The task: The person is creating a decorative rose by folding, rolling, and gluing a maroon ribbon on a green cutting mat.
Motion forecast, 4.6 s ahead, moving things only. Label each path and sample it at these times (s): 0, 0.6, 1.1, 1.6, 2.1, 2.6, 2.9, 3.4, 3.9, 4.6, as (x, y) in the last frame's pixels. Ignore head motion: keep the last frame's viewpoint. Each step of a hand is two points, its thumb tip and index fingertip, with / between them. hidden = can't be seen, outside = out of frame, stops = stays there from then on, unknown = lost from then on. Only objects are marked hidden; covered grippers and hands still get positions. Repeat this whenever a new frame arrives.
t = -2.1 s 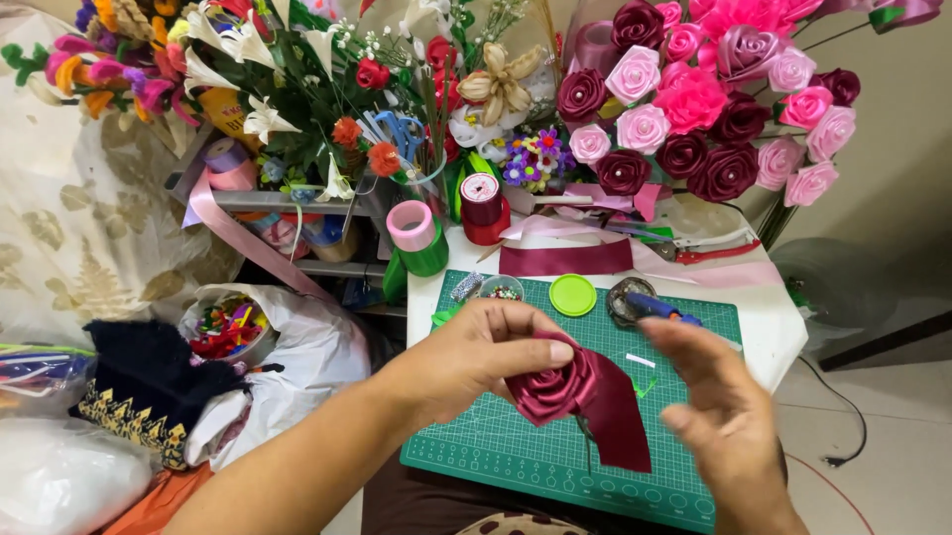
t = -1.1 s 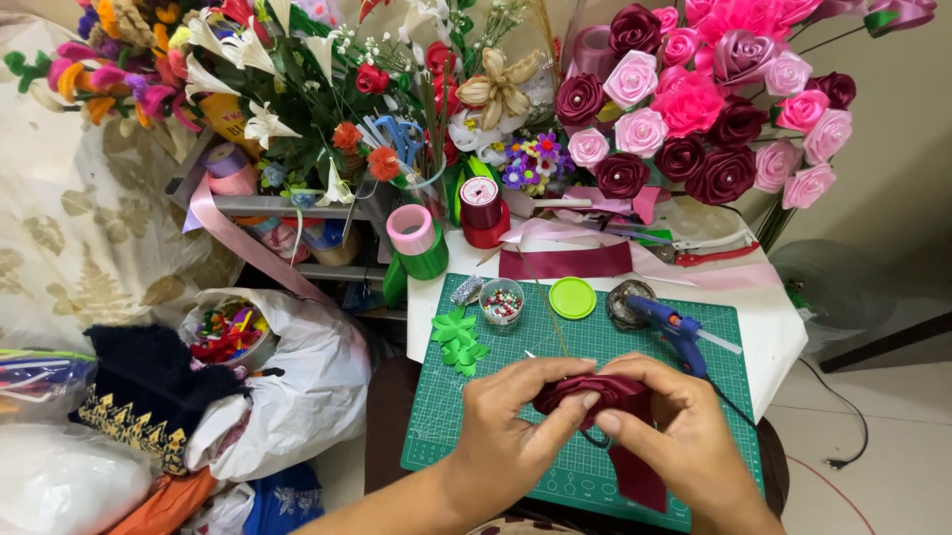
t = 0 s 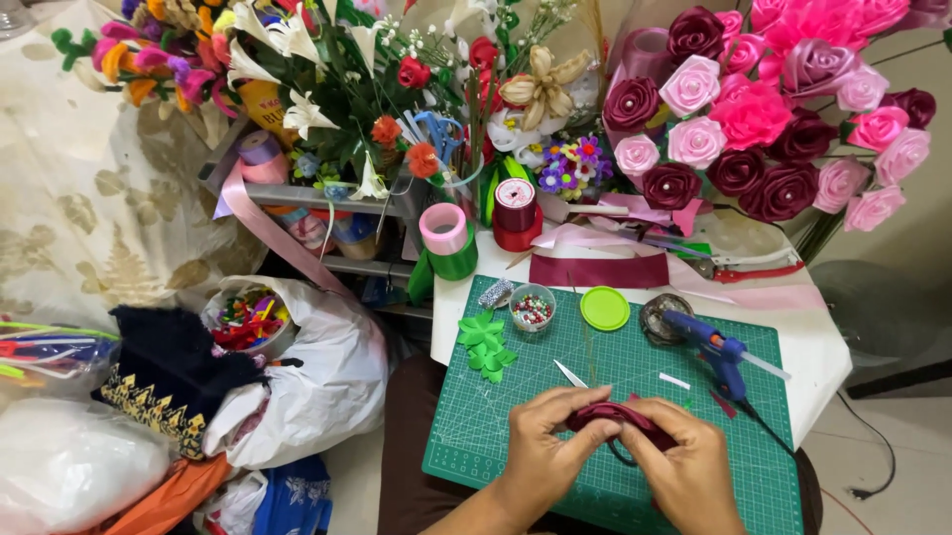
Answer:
maroon ribbon rose on a wire stem: (607, 416) (602, 417) (612, 404) (615, 383) (619, 395) (617, 410) (621, 416) stops
left hand: (617, 423)/(608, 392) (605, 413)/(603, 398) (615, 399)/(618, 388) (615, 362)/(619, 351) (621, 377)/(625, 368) (619, 393)/(614, 381) (623, 396)/(616, 388) (636, 409)/(620, 384) (630, 423)/(627, 403) (631, 421)/(631, 402)
right hand: (617, 426)/(613, 411) (609, 423)/(604, 415) (614, 408)/(615, 387) (628, 385)/(645, 379) (631, 375)/(669, 353) (641, 395)/(624, 364) (655, 425)/(627, 390) (639, 437)/(628, 401) (638, 436)/(637, 406) (636, 427)/(636, 402)

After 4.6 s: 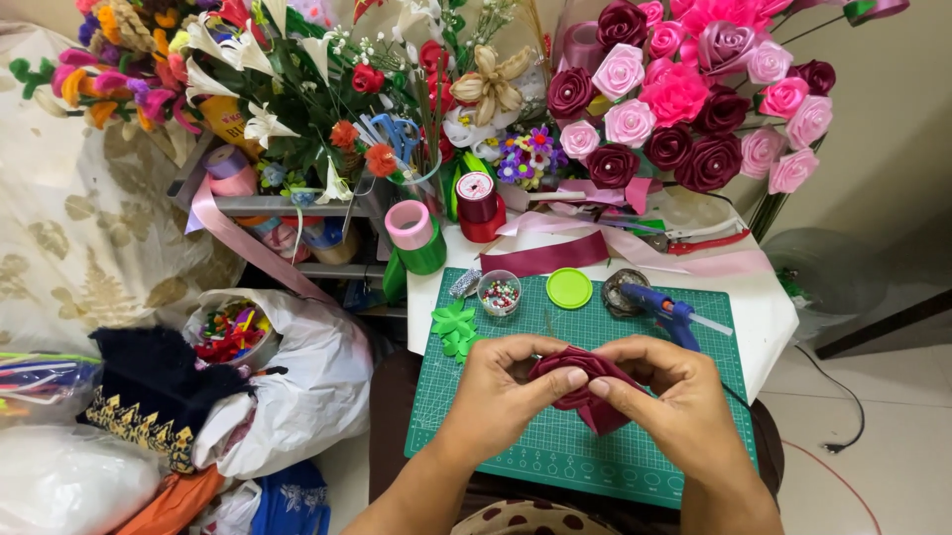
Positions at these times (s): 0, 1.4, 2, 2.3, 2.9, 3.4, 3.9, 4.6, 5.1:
maroon ribbon rose on a wire stem: (577, 380) (485, 319) (506, 330) (506, 335) (524, 352) (525, 354) (525, 354) (521, 353) (527, 359)
black-handled scissors: hidden (626, 435) (606, 421) (593, 412) (561, 390) (565, 383) (566, 391) (565, 396) (570, 382)
left hand: (582, 375)/(584, 360) (471, 305)/(485, 290) (490, 320)/(498, 306) (493, 326)/(498, 311) (510, 344)/(515, 334) (511, 347)/(516, 338) (511, 346)/(516, 337) (508, 344)/(513, 334) (516, 348)/(520, 341)
right hand: (593, 384)/(593, 363) (662, 475)/(666, 472) unknown

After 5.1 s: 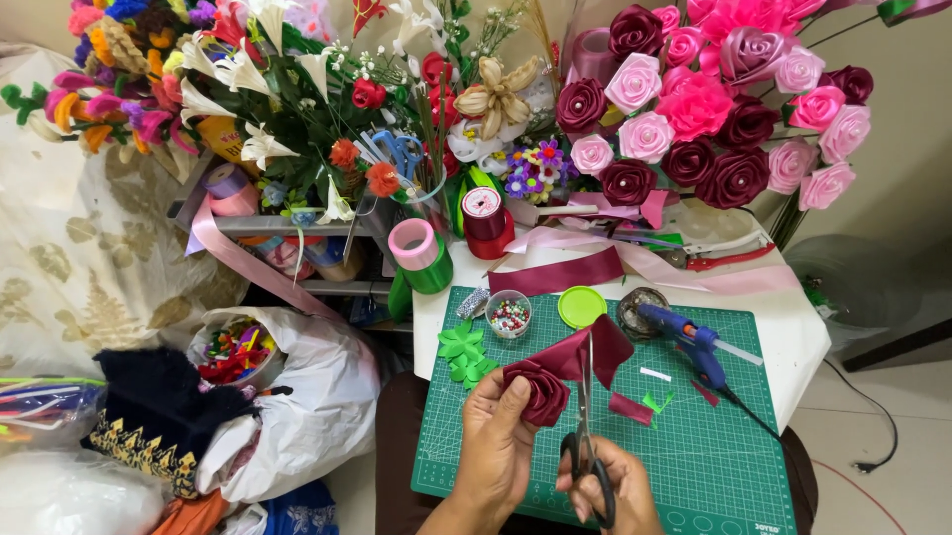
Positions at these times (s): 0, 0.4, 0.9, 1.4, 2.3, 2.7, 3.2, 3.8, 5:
maroon ribbon rose on a wire stem: (537, 392) (539, 397) (538, 395) (534, 392) (515, 451) (466, 422) (479, 410) (570, 474) (580, 451)
black-handled scissors: (585, 425) (585, 420) (585, 418) (590, 420) (606, 438) (585, 431) (583, 410) stops
left hand: (525, 382)/(529, 372) (528, 385)/(535, 375) (527, 383)/(534, 374) (521, 381)/(529, 369) (509, 440)/(513, 425) (449, 412)/(462, 397) (465, 401)/(479, 389) (569, 473)/(567, 450) (581, 460)/(574, 389)
right hand: (581, 476)/(560, 469) (580, 472)/(560, 458) (575, 465)/(565, 460) (571, 456)/(572, 458) (619, 451)/(626, 427) (609, 448)/(605, 428) (634, 454)/(655, 417) (592, 509)/(598, 438) (608, 455)/(597, 431)

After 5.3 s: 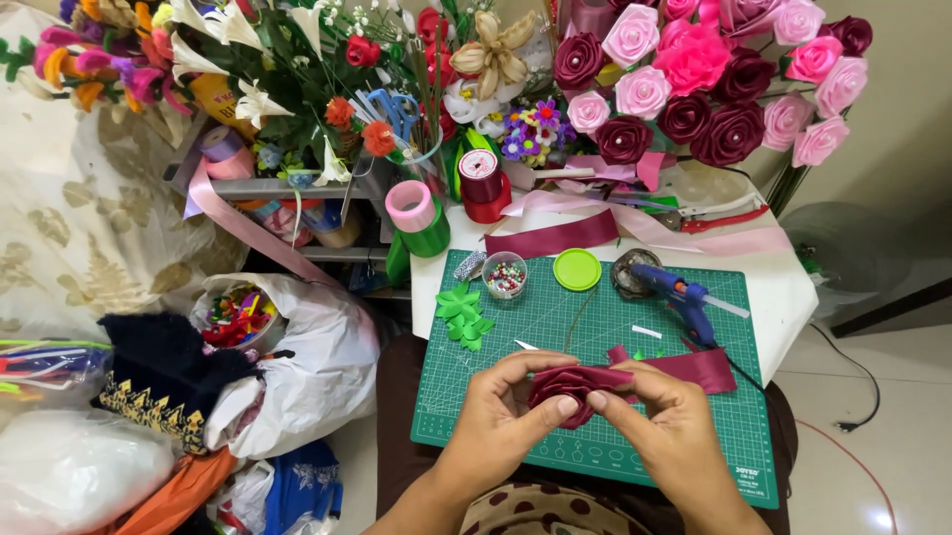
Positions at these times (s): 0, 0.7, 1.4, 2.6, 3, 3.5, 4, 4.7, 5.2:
maroon ribbon rose on a wire stem: (568, 394) (538, 404) (502, 399) (492, 369) (522, 378) (532, 383) (530, 384) (530, 383) (522, 382)
blue hot glue gun: (683, 293) (683, 293) (683, 293) (855, 302) (693, 460) (663, 442) (669, 438) (667, 436) (684, 394)
left hand: (572, 399)/(576, 365) (536, 399)/(545, 377) (486, 382)/(506, 370) (484, 349)/(500, 353) (511, 361)/(522, 359) stops
right hand: (592, 396)/(582, 376) (579, 381)/(563, 379) (602, 387)/(592, 368) (851, 344)/(845, 330) (664, 469)/(661, 447) (637, 454)/(643, 440) (642, 447)/(648, 435) (644, 446)/(651, 439) (667, 411)/(672, 400)

